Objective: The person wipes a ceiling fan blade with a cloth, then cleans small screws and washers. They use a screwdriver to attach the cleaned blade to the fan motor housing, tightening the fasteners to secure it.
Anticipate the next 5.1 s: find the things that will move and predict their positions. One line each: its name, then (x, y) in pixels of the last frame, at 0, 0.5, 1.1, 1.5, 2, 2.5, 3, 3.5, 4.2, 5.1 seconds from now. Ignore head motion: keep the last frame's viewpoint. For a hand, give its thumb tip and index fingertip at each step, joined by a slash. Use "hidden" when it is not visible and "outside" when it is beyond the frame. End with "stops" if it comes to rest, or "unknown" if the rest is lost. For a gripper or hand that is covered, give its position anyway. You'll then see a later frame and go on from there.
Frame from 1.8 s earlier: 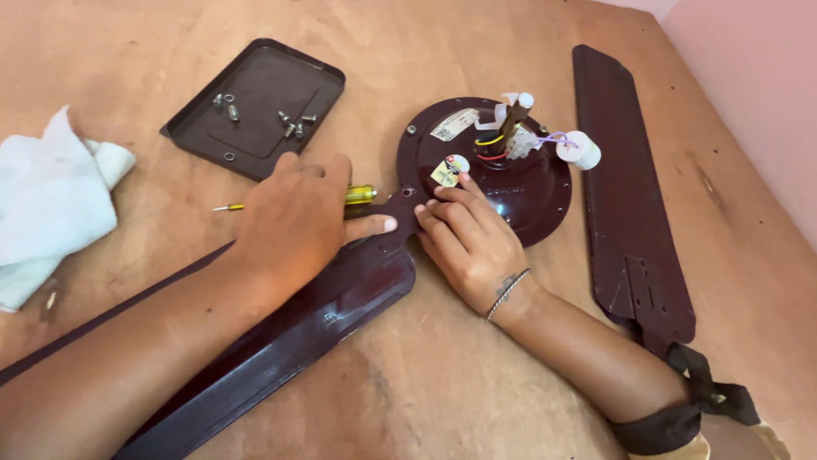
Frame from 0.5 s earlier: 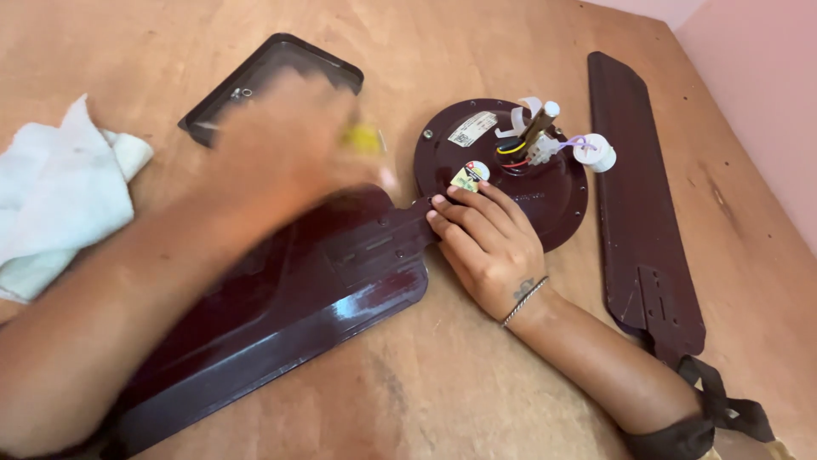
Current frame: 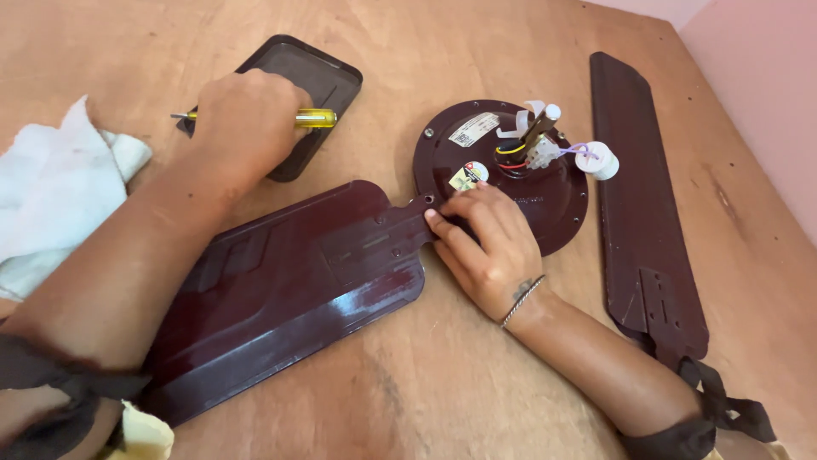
yellow-handled screwdriver: (301, 118) (355, 127) (401, 181) (398, 189) (383, 166) (389, 159) (398, 139) (393, 168) (410, 182) (401, 182)
maroon fan blade: (262, 307) (261, 306) (279, 306) (279, 308) (280, 309) (282, 304) (289, 296) (278, 311) (282, 313) (281, 303)
left hand: (296, 122)/(300, 120) (380, 140)/(369, 119) (423, 190)/(429, 172) (420, 194)/(420, 183) (408, 172)/(395, 160) (385, 191)/(371, 160) (372, 148)/(373, 137) (419, 173)/(418, 155) (416, 191)/(418, 179) (413, 191)/(413, 180)
right hand: (438, 238)/(432, 215) (438, 235)/(427, 211) (446, 226)/(429, 206) (444, 225)/(433, 211) (445, 228)/(431, 208) (443, 235)/(432, 213) (435, 236)/(434, 207) (436, 232)/(437, 210) (436, 231)/(448, 228) (430, 203)/(448, 181)

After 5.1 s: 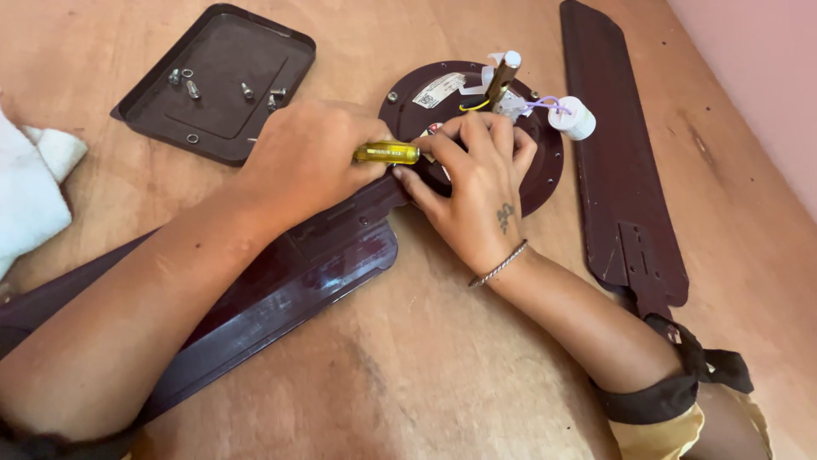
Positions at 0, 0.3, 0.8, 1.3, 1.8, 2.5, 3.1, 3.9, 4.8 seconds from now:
yellow-handled screwdriver: (370, 152) (366, 154) (364, 157) (358, 92) (361, 60) (367, 67) (388, 69) (394, 66) (392, 96)
left hand: (383, 161)/(383, 149) (381, 162)/(379, 150) (379, 164)/(384, 147) (383, 105)/(365, 80) (391, 61)/(339, 16) (398, 75)/(361, 34) (409, 80)/(385, 41) (408, 83)/(376, 64) (400, 49)/(376, 48)
right hand: (403, 173)/(419, 148) (406, 168)/(415, 153) (401, 170)/(409, 151) (396, 161)/(410, 150) (394, 160)/(408, 150) (392, 161)/(404, 149) (393, 163)/(401, 149) (401, 158)/(405, 144) (399, 163)/(408, 149)

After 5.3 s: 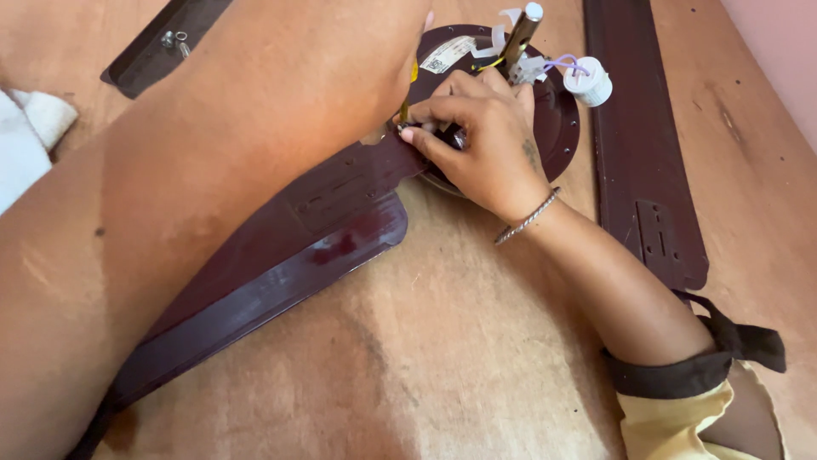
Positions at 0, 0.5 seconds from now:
yellow-handled screwdriver: (412, 72) (422, 13)
maroon fan blade: (255, 262) (277, 275)
left hand: (385, 69)/(374, 51) (431, 11)/(396, 16)

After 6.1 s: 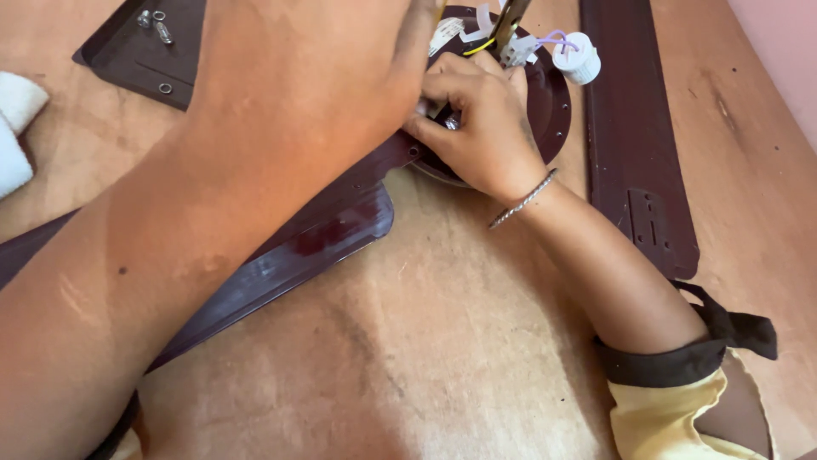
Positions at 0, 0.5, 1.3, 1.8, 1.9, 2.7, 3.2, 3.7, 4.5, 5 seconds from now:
yellow-handled screwdriver: (431, 15) hidden hidden hidden (408, 65) (409, 23) (398, 16) (403, 29) (426, 11) (420, 53)
maroon fan blade: (268, 262) (272, 263) (258, 263) (251, 257) (250, 256) (251, 252) (252, 253) (257, 260) (261, 267) (251, 260)
right hand: (406, 121)/(406, 99) (400, 122)/(408, 104) (393, 123)/(404, 108) (391, 123)/(410, 115) (391, 122)/(409, 116) (402, 123)/(408, 104) (399, 125)/(409, 105) (391, 127)/(416, 115) (401, 123)/(416, 102) (398, 121)/(404, 103)

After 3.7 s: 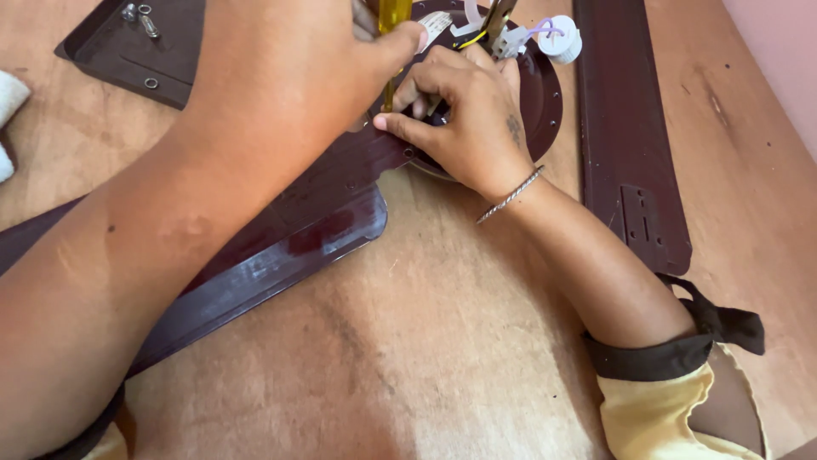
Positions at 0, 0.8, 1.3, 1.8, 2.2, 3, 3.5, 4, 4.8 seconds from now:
yellow-handled screwdriver: (392, 26) (414, 7) (409, 49) (397, 55) (398, 54) (391, 55) (400, 52) (400, 18) (416, 49)
maroon fan blade: (245, 258) (250, 265) (239, 258) (233, 249) (228, 242) (237, 256) (228, 248) (253, 265) (228, 234)
left hand: (412, 36)/(372, 15) (439, 21)/(383, 10) (394, 13)/(360, 22) (357, 11)/(355, 5) (383, 16)/(364, 14) (372, 5)/outside (410, 16)/(382, 9) (426, 21)/(384, 2) (430, 26)/(427, 11)
right hand: (381, 125)/(406, 113) (391, 121)/(406, 100) (389, 119)/(394, 100) (385, 124)/(393, 107) (389, 129)/(387, 111) (388, 130)/(396, 108) (393, 127)/(390, 113) (390, 128)/(402, 107) (391, 128)/(419, 115)

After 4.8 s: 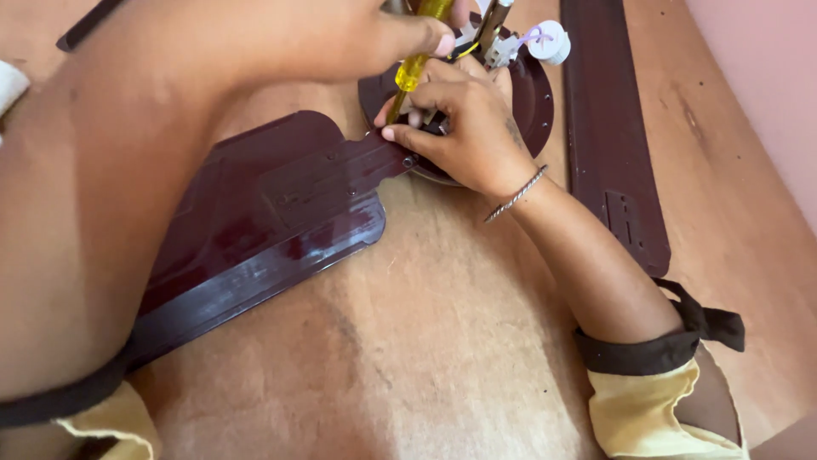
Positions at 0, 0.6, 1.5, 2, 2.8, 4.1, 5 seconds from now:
yellow-handled screwdriver: (416, 57) (447, 0) (374, 93) (372, 92) (390, 98) hidden (79, 133)
maroon fan blade: (230, 236) (161, 220) (143, 231) (144, 229) (117, 232) (150, 193) (102, 201)
round fan motor housing: (457, 93) (498, 99) (459, 96) (460, 96) (469, 97) (478, 101) (471, 99)
left hand: (430, 36)/(427, 21) (490, 13)/(466, 7) outside/(344, 15) outside/(344, 22) outside/(366, 43) outside/(412, 31) (323, 232)/(297, 101)
right hand: (390, 133)/(418, 121) (407, 126)/(412, 105) (397, 137)/(395, 122) (398, 135)/(400, 128) (394, 122)/(415, 127) (405, 114)/(410, 125) (415, 194)/(398, 106)

